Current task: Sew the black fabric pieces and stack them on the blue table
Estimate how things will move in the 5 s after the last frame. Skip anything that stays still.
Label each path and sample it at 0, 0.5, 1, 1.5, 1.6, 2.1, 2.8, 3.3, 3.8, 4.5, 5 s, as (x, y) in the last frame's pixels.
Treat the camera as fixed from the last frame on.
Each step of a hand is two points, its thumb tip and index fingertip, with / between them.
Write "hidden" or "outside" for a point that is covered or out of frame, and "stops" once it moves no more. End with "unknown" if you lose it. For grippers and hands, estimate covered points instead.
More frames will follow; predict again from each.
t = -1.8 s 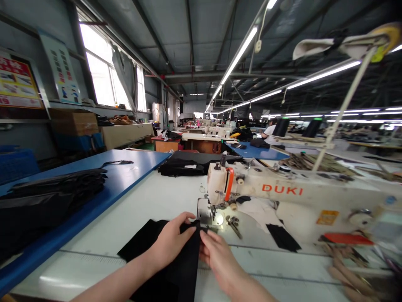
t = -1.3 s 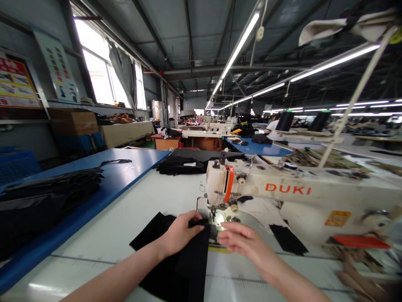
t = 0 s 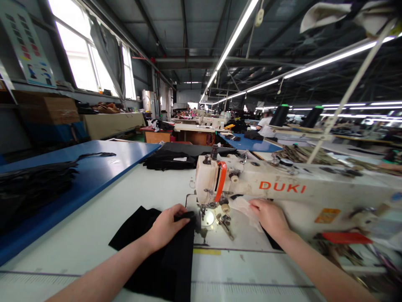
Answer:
black fabric panel: (160, 256) (159, 257) (159, 257) (157, 256) (157, 257) (156, 261) (164, 264) (165, 263) (165, 264) (163, 267) (167, 252)
small black fabric strip: hidden hidden hidden hidden hidden (194, 239) (202, 234) (203, 233) (202, 232) (203, 231) hidden
left hand: (187, 219)/(187, 215) (187, 219)/(187, 216) (187, 219)/(186, 216) (186, 218)/(185, 216) (185, 218)/(184, 215) (183, 218)/(183, 214) (191, 228)/(193, 223) (189, 227)/(192, 223) (189, 227)/(193, 222) (194, 236)/(202, 238) (193, 233)/(205, 226)
right hand: (253, 206)/(250, 208) (251, 202)/(251, 207) (254, 204)/(255, 209) (261, 208)/(258, 210) (253, 216)/(250, 216) (199, 248)/(194, 236) (206, 249)/(200, 252) (212, 248)/(204, 251) (213, 249)/(205, 254) (211, 242)/(203, 245) (211, 228)/(205, 231)

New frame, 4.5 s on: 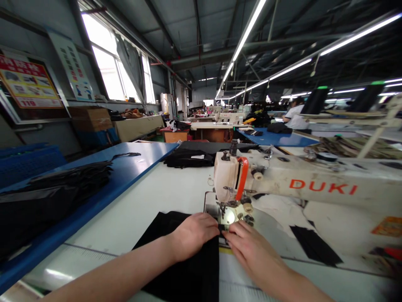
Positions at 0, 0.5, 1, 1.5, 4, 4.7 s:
black fabric panel: (185, 260) (188, 247) (188, 240) (189, 240) (149, 241) (164, 243)
left hand: (215, 234)/(223, 237) (214, 231)/(225, 225) (215, 227)/(226, 223) (215, 226)/(225, 222) (150, 258)/(152, 251) (138, 265)/(145, 224)
right hand: (232, 242)/(224, 244) (232, 227)/(226, 231) (232, 223)/(227, 226) (232, 225)/(226, 226) (170, 256)/(169, 250) (198, 249)/(204, 222)

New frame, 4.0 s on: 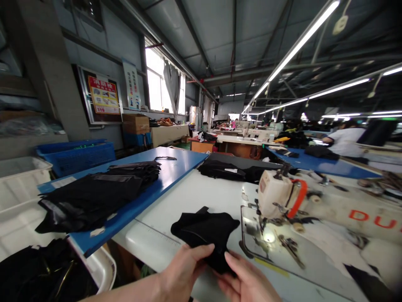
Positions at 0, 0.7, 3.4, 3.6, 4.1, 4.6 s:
black fabric panel: (207, 233) (218, 239) (224, 217) (226, 219) (226, 221) (231, 222)
small black fabric strip: hidden hidden (322, 229) (298, 258) (277, 253) hidden
left hand: (211, 247)/(209, 242) (201, 249)/(205, 219) (233, 239)/(248, 240) (233, 243)/(253, 235) (239, 242)/(254, 246) (257, 248)/(267, 243)
right hand: (229, 250)/(222, 247) (248, 254)/(249, 232) (326, 234)/(326, 239) (311, 262)/(307, 264) (295, 264)/(274, 251) (286, 253)/(270, 246)

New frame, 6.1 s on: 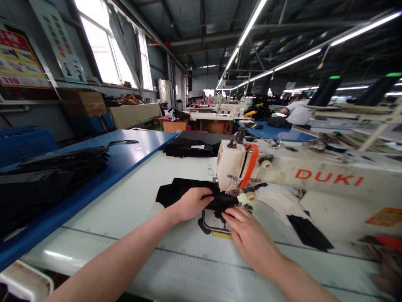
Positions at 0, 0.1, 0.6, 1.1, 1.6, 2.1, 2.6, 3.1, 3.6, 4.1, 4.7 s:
left hand: (213, 197)/(214, 202) (213, 197)/(214, 202) (214, 201)/(216, 205) (214, 213)/(222, 215) (212, 219)/(223, 216) (215, 217)/(226, 214) (215, 218)/(225, 214) (214, 217)/(225, 214) (214, 218)/(225, 214) (215, 217)/(226, 214) (215, 214)/(225, 209)
right hand: (236, 225)/(222, 216) (235, 225)/(222, 217) (235, 225)/(221, 216) (242, 230)/(227, 223) (237, 222)/(225, 217) (237, 217)/(229, 215) (237, 216)/(229, 213) (236, 220)/(226, 214) (234, 221)/(225, 215) (234, 220)/(226, 215) (235, 218)/(226, 210)

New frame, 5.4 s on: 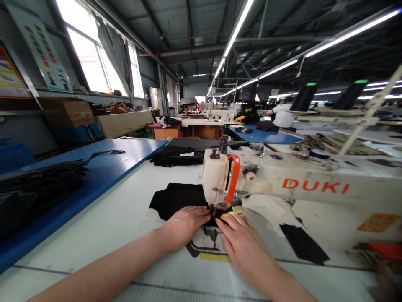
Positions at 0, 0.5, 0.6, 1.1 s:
black fabric panel: (187, 201) (187, 201) (187, 201) (178, 216)
left hand: (205, 225)/(214, 220) (205, 224)/(214, 220) (205, 225)/(214, 220) (191, 242)/(203, 235)
right hand: (224, 232)/(215, 222) (225, 233)/(215, 221) (225, 233)/(215, 222) (234, 232)/(225, 233)

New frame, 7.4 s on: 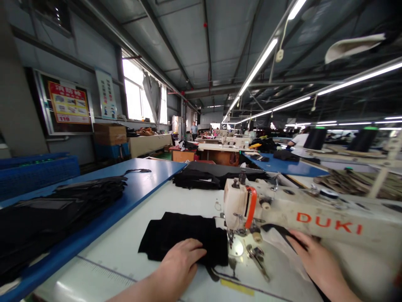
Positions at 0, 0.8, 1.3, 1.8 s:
black fabric panel: (185, 237) (197, 237) (206, 234) (206, 228)
small black fabric strip: (284, 232) (266, 257) (248, 280) hidden
left hand: (190, 262)/(208, 253) (211, 263)/(225, 259) (223, 258)/(232, 254) (224, 237)/(221, 244)
right hand: (289, 235)/(286, 237) (245, 269)/(235, 263) (259, 283)/(248, 282) (240, 257)/(231, 255)

